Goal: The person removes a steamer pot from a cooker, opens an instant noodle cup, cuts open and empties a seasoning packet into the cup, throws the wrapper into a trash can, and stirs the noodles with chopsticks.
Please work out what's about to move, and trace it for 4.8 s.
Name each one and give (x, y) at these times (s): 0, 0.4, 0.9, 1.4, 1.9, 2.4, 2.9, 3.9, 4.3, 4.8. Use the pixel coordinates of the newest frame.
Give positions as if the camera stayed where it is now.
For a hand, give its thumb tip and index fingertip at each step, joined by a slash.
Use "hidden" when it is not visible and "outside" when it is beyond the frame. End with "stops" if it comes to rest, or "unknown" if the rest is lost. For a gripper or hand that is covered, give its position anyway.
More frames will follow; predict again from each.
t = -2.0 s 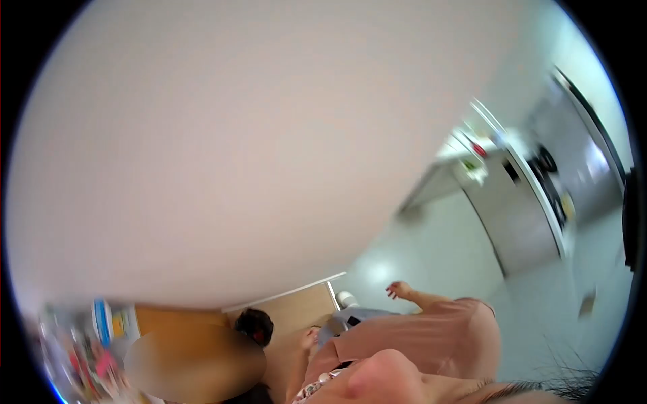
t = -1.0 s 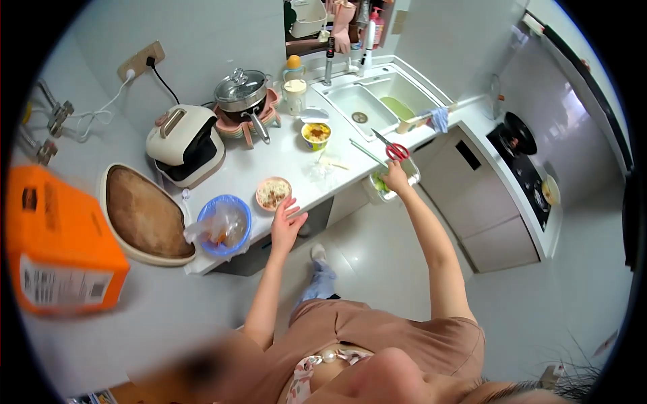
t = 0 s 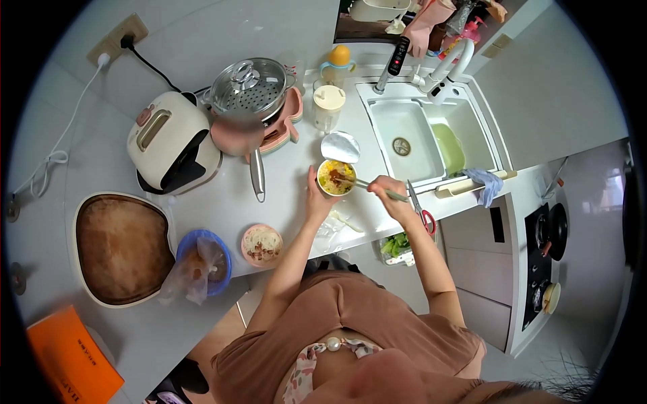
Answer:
pair of green chopsticks: (372, 188) (383, 183) (382, 191) (378, 188) (375, 191) (369, 201) (383, 186) (378, 190) (369, 196) (373, 192)
left hand: (341, 197)/(310, 167) (339, 202)/(311, 172) (318, 215)/(301, 190) (310, 235)/(298, 215) (315, 241)/(305, 223) (316, 160)/(317, 162) (321, 156)/(322, 158) (313, 162)/(315, 164) stops
right hand: (371, 186)/(374, 189) (382, 177)/(377, 186) (395, 181)/(384, 185) (376, 182)/(370, 186) (369, 186)/(370, 188) (361, 207)/(363, 203) (379, 184)/(379, 191) (380, 181)/(374, 189) (359, 193)/(362, 196) (373, 178)/(368, 188)

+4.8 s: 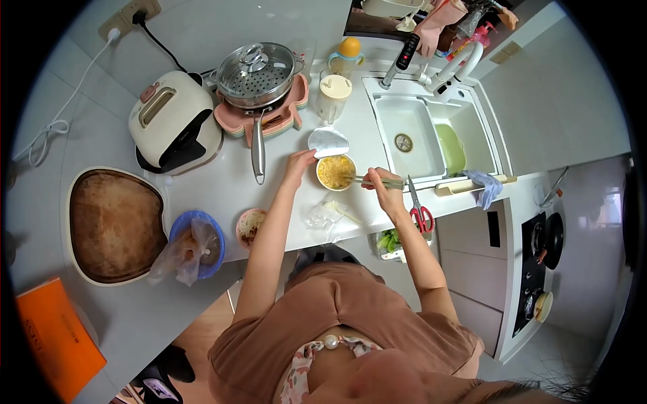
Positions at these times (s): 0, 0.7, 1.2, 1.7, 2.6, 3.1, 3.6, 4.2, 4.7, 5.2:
pair of green chopsticks: (374, 181) (374, 176) (383, 176) (364, 196) (367, 180) (363, 177) (359, 173) (359, 177) (365, 169) (353, 178)
pink bowl of noodles: (251, 228) (251, 228) (251, 228) (251, 228) (251, 228) (251, 228) (251, 228) (251, 228) (256, 227) (276, 220)
instant noodle cup with foil lid: (336, 171) (335, 172) (335, 172) (331, 171) (322, 172) (314, 172) stops
clear plastic wrapper: (322, 215) (322, 215) (322, 215) (322, 215) (322, 215) (322, 215) (335, 216) (345, 204) (344, 212) (344, 212)
left hand: (314, 150)/(317, 152) (313, 151)/(316, 153) (312, 152)/(315, 154) (308, 150)/(311, 152) (296, 155)/(298, 156) (288, 157)/(288, 162) (333, 226)/(319, 204) (348, 207)/(327, 192) (239, 243)/(235, 237) (268, 240)/(262, 232)
right hand: (375, 168)/(370, 178) (365, 167)/(361, 176) (378, 167)/(373, 177) (360, 201)/(360, 197) (362, 172)/(358, 180) (358, 168)/(355, 177) (357, 164)/(354, 174) (353, 171)/(353, 177) (374, 155)/(368, 166) (350, 170)/(350, 178)

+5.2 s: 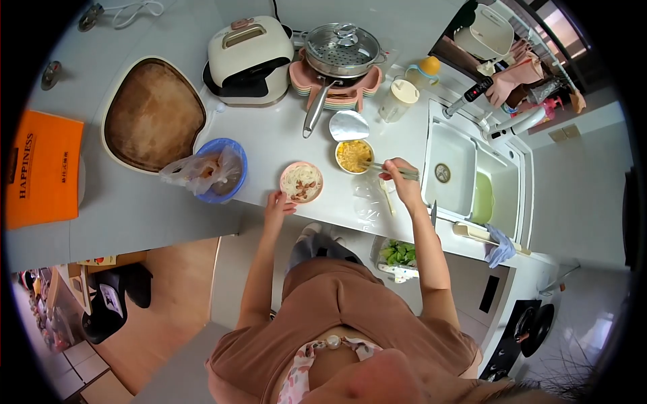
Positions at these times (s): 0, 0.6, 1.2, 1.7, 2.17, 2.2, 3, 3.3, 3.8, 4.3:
pair of green chopsticks: (389, 170) (387, 189) (375, 178) (382, 168) (397, 172) (395, 172) (378, 184) (390, 179) (404, 174) (382, 181)
pink bowl of noodles: (301, 182) (312, 176) (320, 170) stops
left hand: (285, 195)/(282, 188) (306, 195)/(298, 169) (311, 188)/(300, 162) (316, 187)/(299, 164) (321, 192)/(300, 173) (321, 192)/(300, 173) unknown
right hand: (389, 161)/(386, 169) (384, 185)/(383, 191) (377, 175)/(377, 181) (406, 157)/(394, 166) (416, 168)/(405, 172) (415, 167)/(404, 172) (397, 175)/(384, 184) (412, 171)/(398, 179) (408, 168)/(402, 176) (393, 172)/(382, 181)

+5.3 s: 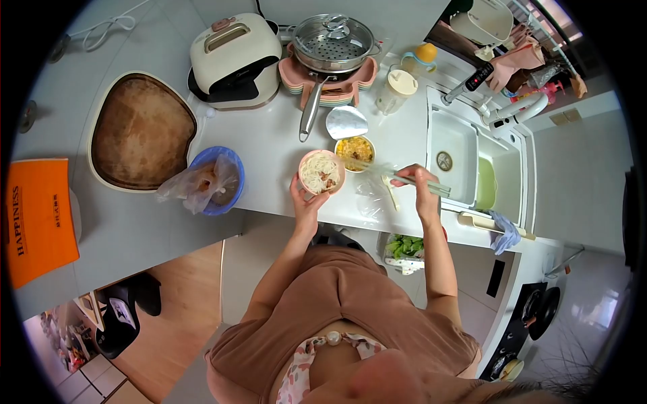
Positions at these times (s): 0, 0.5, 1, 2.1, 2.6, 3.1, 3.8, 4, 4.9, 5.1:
pair of green chopsticks: (397, 176) (375, 186) (381, 187) (399, 167) (370, 182) (395, 171) (379, 182) (374, 181) (383, 178) (404, 168)
right hand: (415, 169)/(400, 176) (386, 177)/(377, 186) (391, 177)/(382, 188) (414, 161)/(399, 169) (380, 172)/(372, 184) (415, 160)/(399, 170) (391, 168)/(382, 181) (383, 168)/(375, 180) (408, 161)/(396, 173) (426, 156)/(412, 166)

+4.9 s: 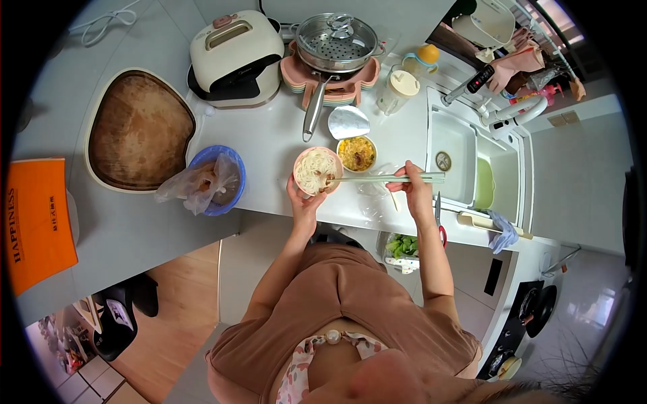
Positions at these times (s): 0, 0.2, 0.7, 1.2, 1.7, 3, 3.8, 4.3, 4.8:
pair of green chopsticks: (387, 179) (408, 169) (418, 165) (369, 182) (400, 169) (379, 187) (409, 167) (386, 189) (376, 190)
right hand: (412, 162)/(399, 174) (429, 157)/(416, 167) (433, 155)/(415, 164) (376, 174)/(370, 184) (410, 160)/(402, 172) (390, 170)/(381, 185) (422, 157)/(410, 166) (402, 175)/(391, 187) (385, 177)/(377, 189)

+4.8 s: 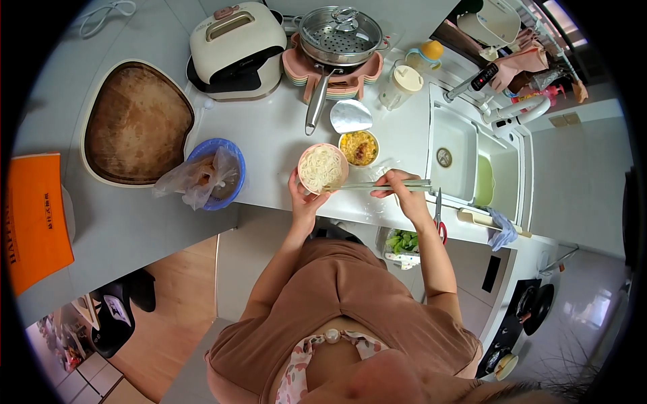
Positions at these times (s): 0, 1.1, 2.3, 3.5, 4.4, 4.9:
pair of green chopsticks: (380, 186) (398, 184) (388, 188) (391, 184) (413, 181) (429, 172)
pink bowl of noodles: (322, 168) (324, 173) (323, 171) (322, 171) (319, 173) (307, 173)
left hand: (329, 194)/(300, 168) (327, 198)/(302, 171) (325, 196)/(301, 169) (326, 197)/(302, 168) (324, 197)/(300, 170) (311, 195)/(289, 172)
right hand: (389, 172)/(380, 184) (411, 180)/(399, 185) (395, 184)/(388, 192) (398, 180)/(391, 185) (421, 176)/(412, 185) (443, 174)/(432, 176)

